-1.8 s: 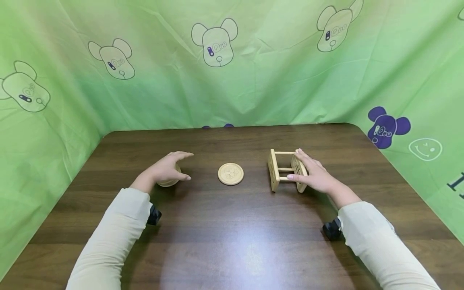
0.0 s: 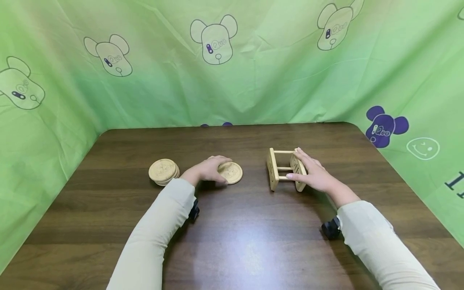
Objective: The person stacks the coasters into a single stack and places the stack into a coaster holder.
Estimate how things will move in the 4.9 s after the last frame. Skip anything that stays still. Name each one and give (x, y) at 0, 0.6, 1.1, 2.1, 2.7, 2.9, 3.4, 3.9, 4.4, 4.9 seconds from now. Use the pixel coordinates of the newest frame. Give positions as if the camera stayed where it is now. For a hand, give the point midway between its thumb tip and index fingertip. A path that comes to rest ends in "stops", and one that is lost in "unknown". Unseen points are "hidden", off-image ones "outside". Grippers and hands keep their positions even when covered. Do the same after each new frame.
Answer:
round wooden coaster: (230, 172) (230, 173) (230, 173) (213, 169) (197, 167) (191, 165) (175, 165) (166, 165) (161, 167) (162, 167)
left hand: (242, 171) (246, 173) (246, 174) (228, 168) (212, 167) (206, 166) (189, 165) (181, 165) (175, 166) (176, 167)

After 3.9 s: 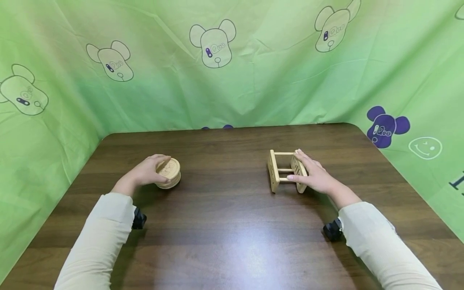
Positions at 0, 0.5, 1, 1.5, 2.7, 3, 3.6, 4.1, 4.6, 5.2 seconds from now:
left hand: (182, 168) (176, 169) (177, 170) (178, 170) (171, 164) stops

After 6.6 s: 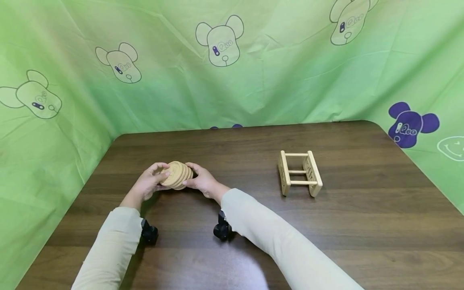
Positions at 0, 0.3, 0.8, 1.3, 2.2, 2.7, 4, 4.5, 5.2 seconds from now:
round wooden coaster: (172, 173) (174, 171) (184, 167) (196, 164) (225, 158) (239, 157) (281, 153) (290, 154) (296, 158)
stack of round wooden coasters: (179, 176) (182, 173) (193, 168) (205, 166) (235, 159) (250, 159) (293, 155) (300, 156) (307, 159)
left hand: (183, 170) (185, 168) (194, 164) (206, 161) (234, 154) (250, 153) (292, 148) (301, 149) (307, 152)
right hand: (196, 174) (199, 171) (209, 165) (221, 162) (252, 156) (268, 156) (310, 152) (317, 154) (323, 155)

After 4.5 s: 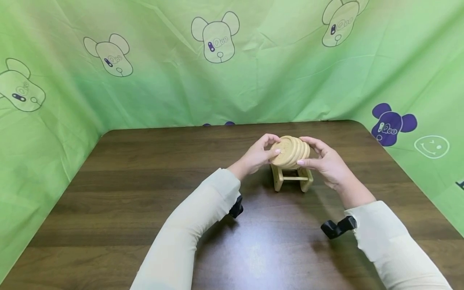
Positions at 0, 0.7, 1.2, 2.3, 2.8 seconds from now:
round wooden coaster: (283, 151) (289, 154) (291, 155) (289, 162) (289, 164)
stack of round wooden coasters: (293, 152) (299, 155) (301, 156) (297, 163) (297, 164)
left hand: (293, 146) (299, 149) (301, 150) (301, 154) (300, 155)
right hand: (309, 150) (314, 151) (316, 152) (308, 161) (311, 160)

